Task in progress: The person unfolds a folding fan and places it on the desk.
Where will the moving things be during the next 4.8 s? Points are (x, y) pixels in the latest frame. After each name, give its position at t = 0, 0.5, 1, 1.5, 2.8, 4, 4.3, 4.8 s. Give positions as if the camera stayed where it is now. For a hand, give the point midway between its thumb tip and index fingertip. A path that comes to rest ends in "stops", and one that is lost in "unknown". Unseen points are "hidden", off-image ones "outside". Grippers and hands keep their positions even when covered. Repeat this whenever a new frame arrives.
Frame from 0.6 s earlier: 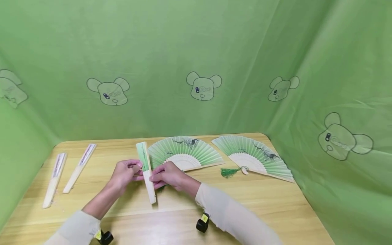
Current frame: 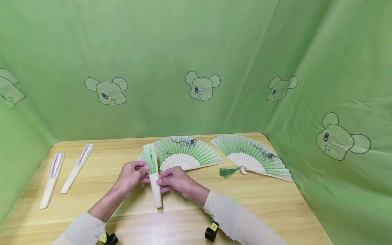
green bamboo folding fan: (154, 176) (156, 175) (158, 174) (160, 172) (160, 168) (161, 165) stops
right hand: (167, 180) (169, 180) (172, 180) (175, 179) (176, 177) (180, 173) stops

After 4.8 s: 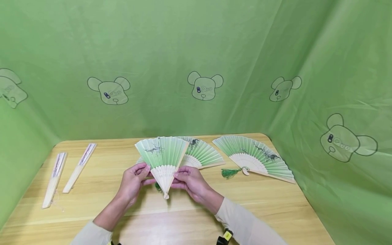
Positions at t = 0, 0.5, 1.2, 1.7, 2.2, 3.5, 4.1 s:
green bamboo folding fan: (164, 163) (164, 163) (165, 161) (165, 160) (166, 158) (168, 154) (168, 152)
right hand: (183, 173) (185, 172) (187, 171) (188, 170) (190, 169) (194, 165) (197, 165)

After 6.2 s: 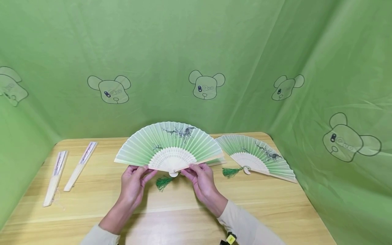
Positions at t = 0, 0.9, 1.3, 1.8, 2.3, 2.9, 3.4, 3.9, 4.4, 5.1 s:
green bamboo folding fan: (170, 146) (170, 145) (170, 146) (168, 144) (168, 143) (166, 144) (160, 146) (160, 146) (171, 147) (211, 155)
left hand: (157, 164) (155, 164) (156, 163) (152, 160) (147, 161) (143, 160) (135, 163) (132, 164) (142, 163) (177, 166)
right hand: (201, 164) (202, 165) (202, 165) (204, 161) (207, 159) (210, 159) (209, 158) (212, 158) (225, 163) (266, 177)

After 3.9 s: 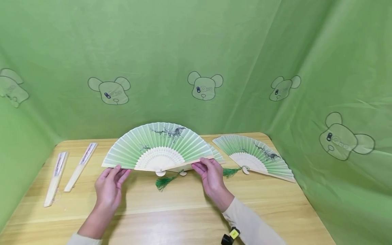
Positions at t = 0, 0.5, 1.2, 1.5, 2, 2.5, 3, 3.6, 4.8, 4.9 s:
green bamboo folding fan: (159, 146) (170, 147) (209, 155) (221, 162) (234, 172) (242, 181) (245, 189) (245, 198) stops
left hand: (131, 165) (141, 163) (175, 166) (186, 173) (199, 181) (203, 188) (203, 196) (201, 201) stops
right hand: (211, 158) (223, 163) (263, 176) (278, 186) (291, 199) (300, 211) (309, 224) (313, 236) (313, 228) (311, 226)

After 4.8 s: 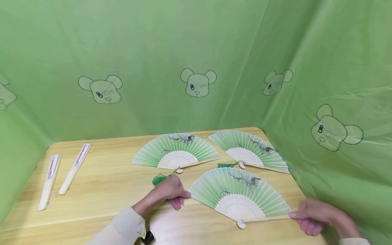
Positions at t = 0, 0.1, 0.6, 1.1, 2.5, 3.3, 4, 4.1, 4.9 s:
left hand: (197, 197) (196, 196) (190, 195) (182, 187) (149, 157) (123, 146) (110, 145) (107, 145) (96, 148)
right hand: (306, 218) (305, 217) (299, 197) (281, 169) (197, 150) (169, 156) (146, 157) (144, 157) (134, 160)

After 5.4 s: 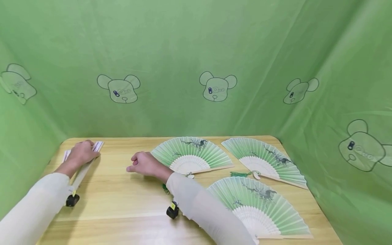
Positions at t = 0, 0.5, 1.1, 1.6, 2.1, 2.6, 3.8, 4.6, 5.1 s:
closed bamboo fan with purple pattern: (87, 166) (90, 167) (93, 171) (95, 173) (97, 174) (98, 174) (99, 175) (99, 180) (102, 182)
left hand: (108, 151) (107, 155) (109, 158) (110, 160) (110, 160) (110, 160) (111, 160) (111, 164) (115, 168)
right hand: (140, 164) (135, 169) (127, 174) (120, 180) (116, 180) stops

